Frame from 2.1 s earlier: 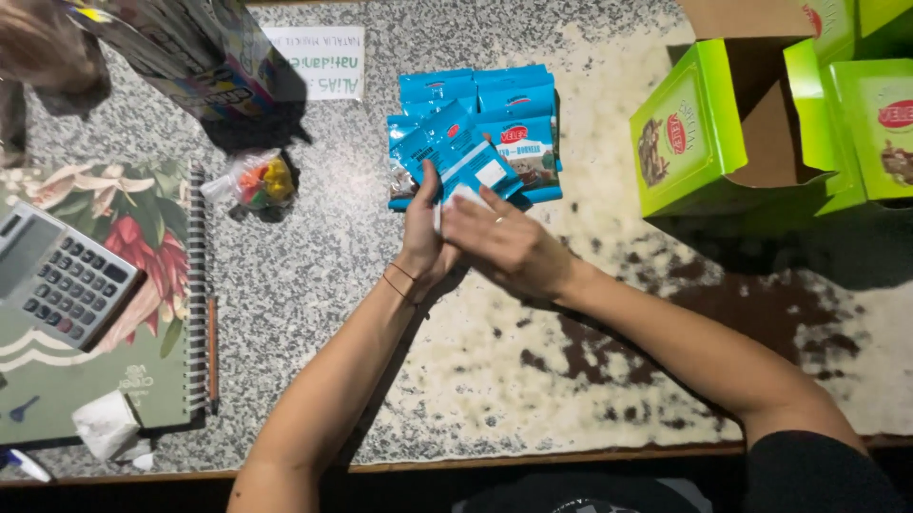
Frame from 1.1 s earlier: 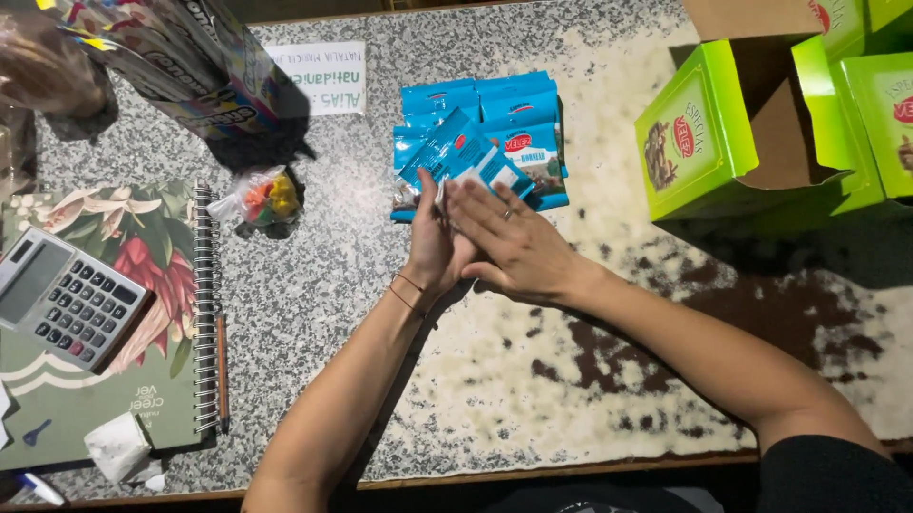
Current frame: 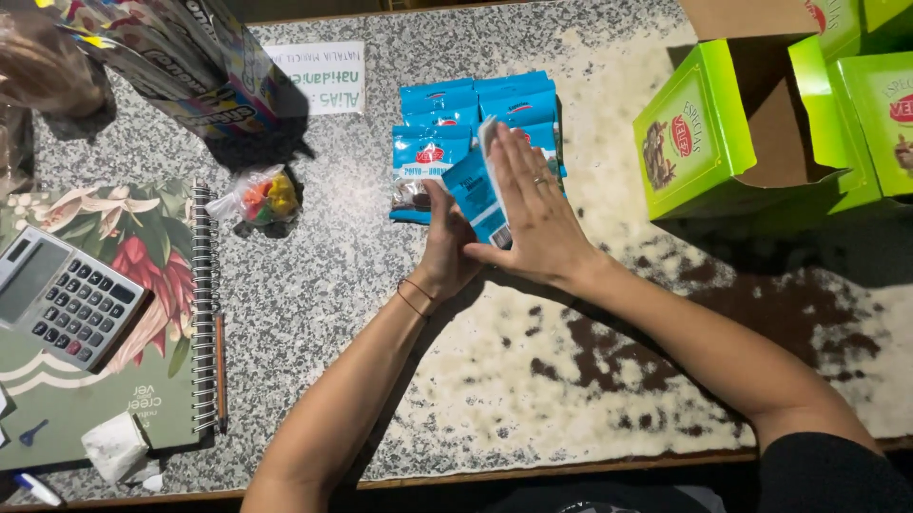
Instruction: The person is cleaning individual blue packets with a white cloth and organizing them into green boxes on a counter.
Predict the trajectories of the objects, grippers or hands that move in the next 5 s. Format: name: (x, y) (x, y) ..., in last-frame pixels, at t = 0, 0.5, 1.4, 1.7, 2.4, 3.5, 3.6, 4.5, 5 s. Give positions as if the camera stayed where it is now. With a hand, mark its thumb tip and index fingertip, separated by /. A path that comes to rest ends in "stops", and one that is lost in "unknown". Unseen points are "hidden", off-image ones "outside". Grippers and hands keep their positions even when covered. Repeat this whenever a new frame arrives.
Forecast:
white cloth: (489, 141) (566, 172) (460, 206) (485, 169) (459, 181) (490, 137) (504, 136) (640, 119) (720, 109)
blue packet: (482, 192) (488, 148) (442, 170) (443, 176) (459, 175) (477, 186) (482, 193) (863, 80) (707, 128)
left hand: (418, 169)/(502, 152) (485, 194)/(439, 136) (414, 163)/(477, 163) (423, 158)/(479, 147) (402, 169)/(477, 159) (443, 171)/(497, 172) (446, 171)/(493, 176) (423, 182)/(492, 153) (422, 180)/(498, 161)
right hand: (459, 252)/(488, 146) (525, 174)/(511, 150) (474, 253)/(452, 234) (497, 205)/(473, 178) (464, 267)/(450, 195) (470, 235)/(490, 142) (477, 216)/(501, 132) outside (698, 121)/(697, 98)

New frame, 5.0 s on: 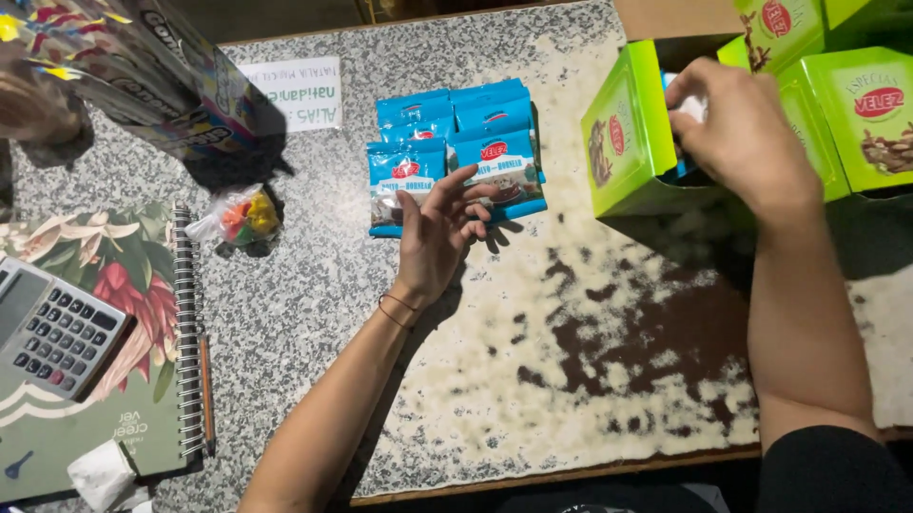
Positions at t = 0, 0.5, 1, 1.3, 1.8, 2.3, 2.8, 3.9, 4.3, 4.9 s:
white cloth: (690, 110) (589, 46) (506, 129) (510, 131) (507, 137) (514, 145) (522, 153) (483, 158) (441, 205) (468, 158)
blue packet: (498, 171) (498, 171) (498, 171) (483, 171) (477, 175) (469, 191) (435, 201) (421, 199) (430, 182) (432, 201)
left hand: (398, 193)/(474, 169) (397, 192)/(469, 199) (395, 191)/(450, 238) (422, 194)/(466, 209) (423, 198)/(445, 155) (472, 209)/(478, 191) (440, 184)/(449, 175) (410, 169)/(451, 158) (399, 175)/(463, 176) (411, 177)/(461, 162)
right hand: (670, 122)/(668, 99) (641, 109)/(603, 85) (470, 220)/(505, 152) (486, 202)/(509, 155) (487, 220)/(503, 156) (494, 216)/(490, 220) (521, 174)/(542, 155) (515, 195)/(477, 174) (446, 289)/(424, 232) (484, 203)/(472, 158)

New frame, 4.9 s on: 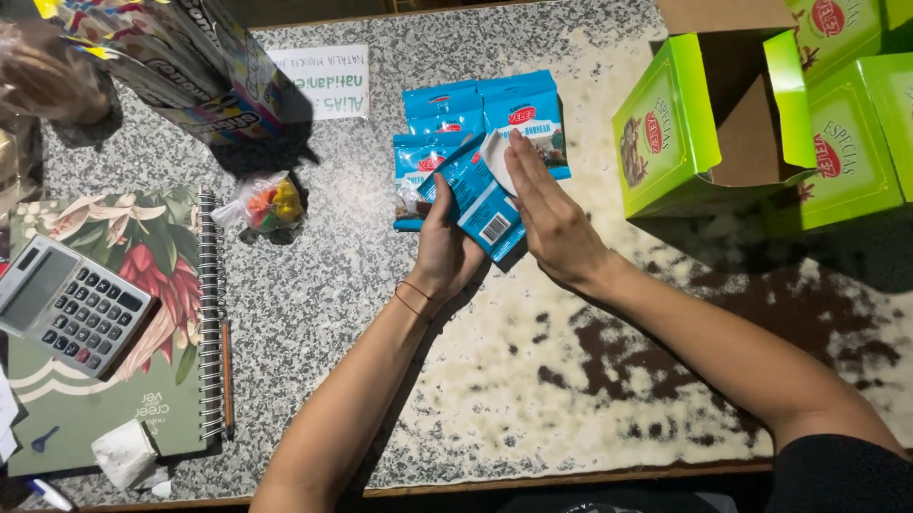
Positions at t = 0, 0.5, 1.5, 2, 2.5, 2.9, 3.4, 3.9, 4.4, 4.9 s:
white cloth: (498, 154) (465, 178) (562, 188) (471, 213) (493, 181) (486, 183) (495, 160) (469, 186) (502, 137) (678, 109)
blue packet: (474, 197) (489, 208) (488, 188) (461, 174) (460, 183) (467, 185) (475, 195) (505, 186) (491, 191) (581, 104)
left hand: (439, 171)/(488, 157) (407, 180)/(503, 164) (505, 207)/(498, 175) (453, 179)/(484, 173) (438, 165)/(489, 151) (433, 169)/(496, 168) (406, 172)/(499, 154) (427, 190)/(508, 175) (464, 182)/(489, 202) (447, 193)/(455, 151)
right hand: (512, 200)/(502, 153) (469, 283)/(460, 194) (526, 184)/(530, 170) (501, 249)/(475, 230) (510, 224)/(476, 206) (511, 218)/(481, 192) (473, 274)/(476, 175) (469, 308)/(447, 207) (482, 235)/(497, 137) (623, 113)/(641, 79)

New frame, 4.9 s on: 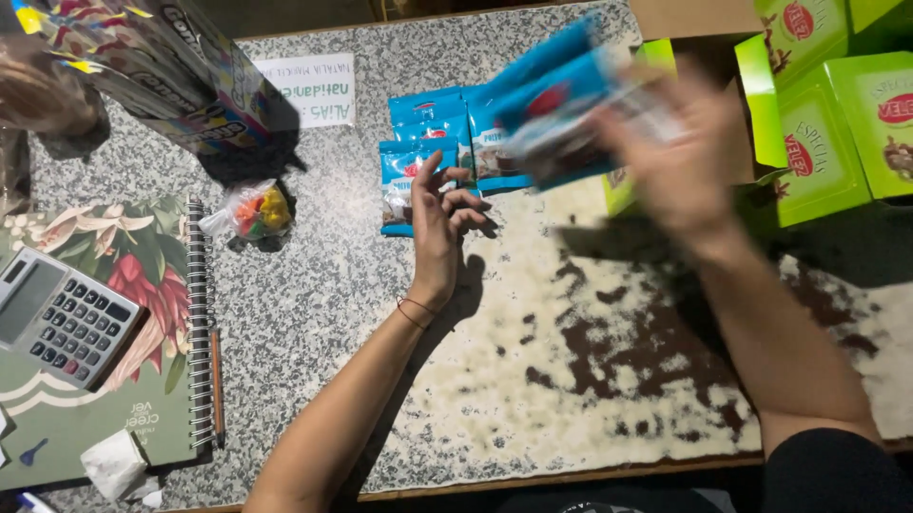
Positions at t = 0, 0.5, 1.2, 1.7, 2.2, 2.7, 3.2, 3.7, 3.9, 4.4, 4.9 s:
white cloth: (649, 111) (734, 107) (581, 59) (502, 129) (501, 126) (472, 163) (495, 130) (493, 121) (499, 107) (473, 151) (519, 105)
blue packet: (556, 107) (705, 109) hidden hidden hidden hidden hidden hidden hidden hidden hidden
blue packet: (409, 185) (409, 185) (409, 185) (419, 163) (449, 148) (448, 131) (457, 140) (467, 133) (470, 147) (513, 159) (491, 166)
left hand: (429, 196)/(438, 155) (441, 196)/(449, 160) (476, 196)/(444, 162) (446, 191)/(381, 149) (430, 126)/(464, 117) (421, 119)/(482, 127) (454, 129)/(485, 129) (425, 119)/(486, 110) (436, 125)/(482, 119) (429, 151)/(498, 147) (419, 140)/(495, 126)
right hand: (598, 116)/(612, 82) (707, 108)/(702, 91) (639, 128)/(593, 87) (530, 167)/(499, 143) (531, 170)/(504, 144) (484, 215)/(457, 193) (534, 175)/(501, 141) (466, 234)/(471, 146) (478, 206)/(491, 129) (465, 249)/(457, 179) (468, 217)/(509, 123)

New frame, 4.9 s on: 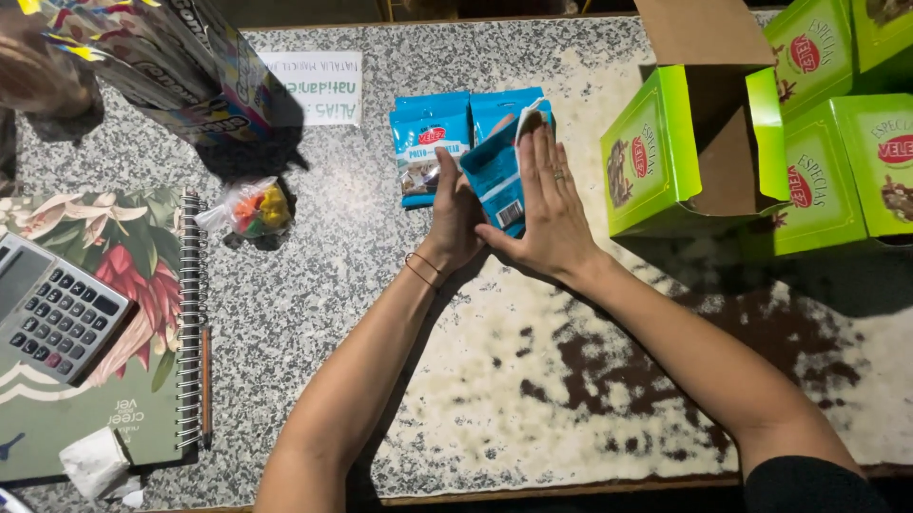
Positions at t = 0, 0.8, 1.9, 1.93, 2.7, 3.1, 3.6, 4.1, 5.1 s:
white cloth: (529, 121) (579, 186) (507, 144) (510, 141) (504, 142) (507, 138) (530, 134) (582, 152) (715, 123)
blue packet: (499, 181) (520, 154) (464, 155) (467, 155) (487, 173) (522, 173) (499, 183) (517, 164) (706, 194)
left hand: (427, 149)/(503, 139) (530, 185)/(519, 149) (443, 134)/(501, 134) (442, 136)/(499, 136) (440, 141)/(479, 142) (454, 141)/(511, 141) (462, 127)/(475, 127) (430, 157)/(480, 120) (435, 153)/(497, 130)
right hand: (472, 229)/(518, 139) (551, 160)/(562, 153) (521, 200)/(485, 166) (526, 197)/(490, 162) (471, 261)/(482, 163) (468, 246)/(489, 156) (511, 183)/(528, 124) (532, 167)/(550, 138) (710, 149)/(701, 122)

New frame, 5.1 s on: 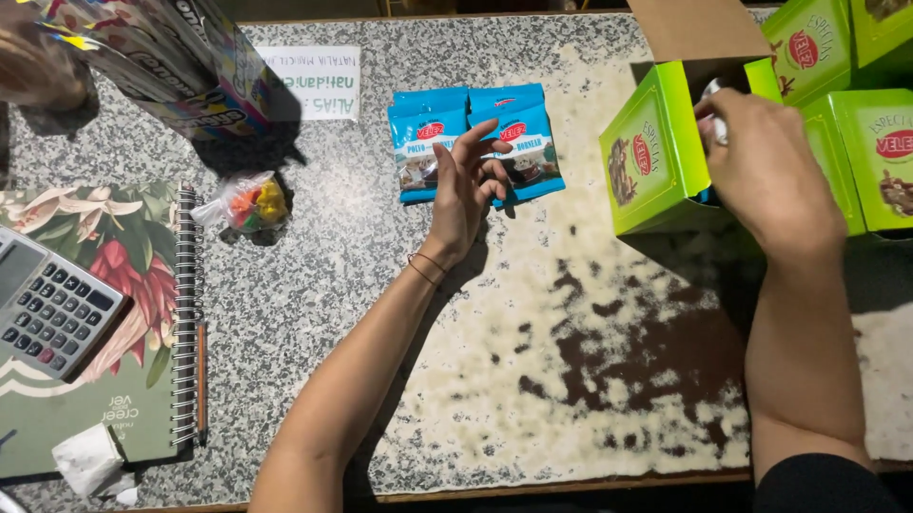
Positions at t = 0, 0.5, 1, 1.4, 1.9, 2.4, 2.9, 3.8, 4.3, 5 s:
white cloth: (716, 117) (698, 102) (690, 126) (672, 158) (606, 145) (555, 235) (523, 235) (467, 169) (508, 129) (513, 117)
blue packet: (516, 147) (516, 147) (516, 147) (516, 147) (518, 156) (510, 170) (446, 141) (467, 137) (442, 128) (459, 142)
left hand: (435, 146)/(497, 124) (506, 166)/(517, 140) (563, 180)/(510, 121) (562, 170)/(507, 117) (555, 161)/(514, 126) (531, 150)/(490, 108) (417, 103)/(460, 93) (446, 145)/(486, 162) (431, 109)/(485, 113) (434, 117)/(493, 115)
right hand: (711, 143)/(701, 116) (670, 134)/(679, 73) (699, 104)/(705, 59) (671, 135)/(681, 71) (631, 183)/(614, 144) (562, 278)/(526, 266) (528, 269)/(523, 228) (463, 238)/(448, 209) (519, 186)/(491, 154) (473, 217)/(493, 137)

